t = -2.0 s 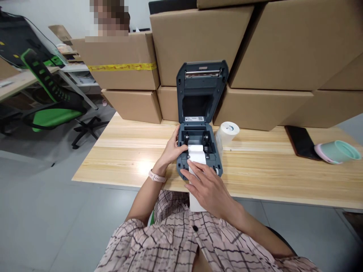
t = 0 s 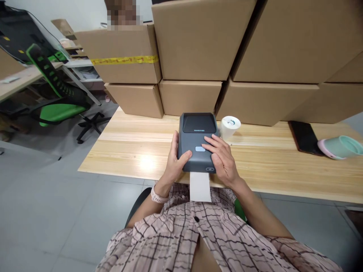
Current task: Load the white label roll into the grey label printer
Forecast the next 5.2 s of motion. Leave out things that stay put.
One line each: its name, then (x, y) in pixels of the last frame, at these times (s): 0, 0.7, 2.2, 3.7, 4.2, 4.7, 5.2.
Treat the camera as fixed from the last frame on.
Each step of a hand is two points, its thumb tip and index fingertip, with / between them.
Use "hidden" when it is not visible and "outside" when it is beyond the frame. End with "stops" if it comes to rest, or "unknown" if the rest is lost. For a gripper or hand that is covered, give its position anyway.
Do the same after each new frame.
grey label printer with hinged lid: (198, 142) (198, 124) stops
large white label roll: (229, 128) (229, 128) (229, 128) (234, 123) (196, 134) stops
small white label roll: hidden hidden (194, 142) (251, 140) stops
left hand: (192, 150)/(178, 130) (202, 188)/(194, 201) (186, 140)/(179, 117) (188, 137)/(184, 117) (187, 138)/(181, 117) stops
right hand: (214, 155)/(202, 146) (203, 160)/(198, 153) (196, 142)/(191, 142) (236, 127)/(225, 117) (197, 144)/(193, 130) (192, 146)/(190, 134) (198, 171)/(188, 155)

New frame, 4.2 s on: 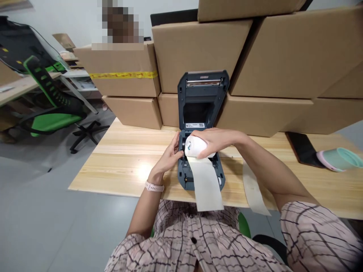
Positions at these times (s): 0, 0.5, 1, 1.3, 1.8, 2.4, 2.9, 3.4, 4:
grey label printer with hinged lid: (197, 136) (197, 136) (197, 136) (197, 136) (197, 136) (197, 136) (198, 155) (198, 155) (198, 137)
left hand: (187, 152)/(180, 129) (185, 152)/(178, 128) (185, 152)/(181, 129) (186, 152)/(182, 129) (189, 162)/(193, 145) (200, 190)/(209, 184) (176, 192)/(173, 177) (189, 167)/(172, 147) (196, 194)/(193, 203)
right hand: (198, 158)/(193, 143) (192, 160)/(190, 145) (201, 189)/(189, 170) (197, 199)/(187, 170) (203, 207)/(192, 174) (234, 62)/(210, 69) (215, 175)/(200, 163) (214, 178)/(202, 162) (204, 179)/(198, 167)

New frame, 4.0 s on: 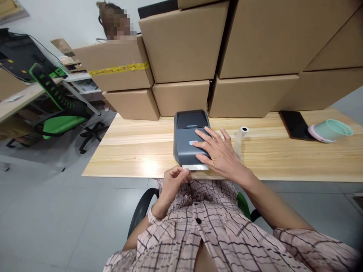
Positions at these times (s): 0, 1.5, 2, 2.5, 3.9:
large white label roll: (191, 131) (191, 131) (189, 133) (232, 118) (223, 121)
small white label roll: (243, 131) (243, 131) (243, 131) hidden (189, 138)
left hand: (189, 168)/(188, 177) (181, 138)/(173, 117) (177, 138)/(180, 125) stops
right hand: (195, 154)/(191, 146) (195, 92)/(200, 60) (195, 140)/(176, 120) (230, 126)/(224, 110) (186, 139)/(182, 134)

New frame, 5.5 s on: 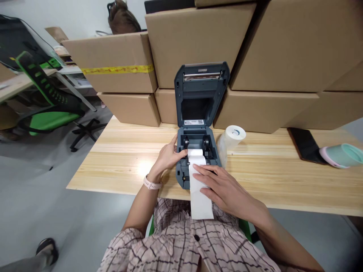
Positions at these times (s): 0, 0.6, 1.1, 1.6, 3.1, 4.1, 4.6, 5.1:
small white label roll: (195, 153) (197, 153) (197, 155) (197, 155) (197, 155) (197, 155) (193, 153) (280, 155)
right hand: (201, 189)/(192, 176) (198, 199)/(192, 176) (234, 130)/(232, 106) unknown

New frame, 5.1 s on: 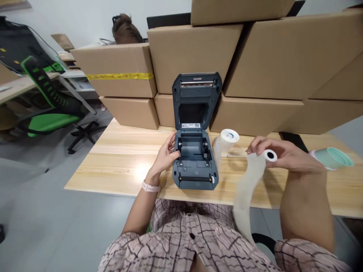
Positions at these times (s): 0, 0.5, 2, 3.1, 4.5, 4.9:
grey label printer with hinged lid: (193, 138) (193, 138) (193, 138) (193, 138) (194, 137) (194, 156)
large white label roll: (228, 141) (228, 141) (189, 148) (192, 148) stops
small white label roll: (268, 156) (248, 155) stops
left hand: (182, 152)/(177, 131) (182, 152)/(178, 131) (181, 152)/(175, 129) (181, 151)/(179, 133) (188, 179)/(170, 149) (176, 161)/(164, 141)
right hand: (260, 164)/(257, 156) (245, 151)/(239, 132) (190, 166)/(183, 156) (187, 203)/(183, 177) (232, 77)/(211, 76) (212, 177)/(200, 162)

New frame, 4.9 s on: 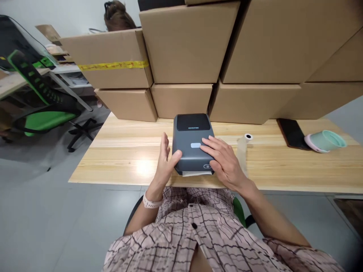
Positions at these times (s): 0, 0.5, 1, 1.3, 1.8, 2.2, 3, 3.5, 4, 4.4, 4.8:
grey label printer with hinged lid: (193, 144) (194, 143) (194, 144) (194, 144) (194, 144) (194, 145) (192, 126) stops
large white label roll: (191, 136) (191, 136) (191, 136) (191, 136) (191, 136) (191, 136) (191, 136) (191, 136) (231, 118) (221, 127) (222, 127)
left hand: (176, 148)/(163, 131) (183, 155)/(168, 136) (177, 171)/(179, 177) (186, 173)/(188, 182) (170, 170)/(175, 177) (173, 165)/(171, 147) (181, 144)/(175, 120) (178, 143)/(178, 126) stops
right hand: (211, 161)/(199, 147) (209, 167)/(200, 150) (210, 166)/(199, 153) (209, 165)/(199, 153) (203, 161)/(198, 150) (220, 161)/(215, 143) (204, 67)/(212, 49) (190, 144)/(177, 124) (229, 129)/(220, 99) (224, 133)/(218, 114) (245, 142)/(239, 138)

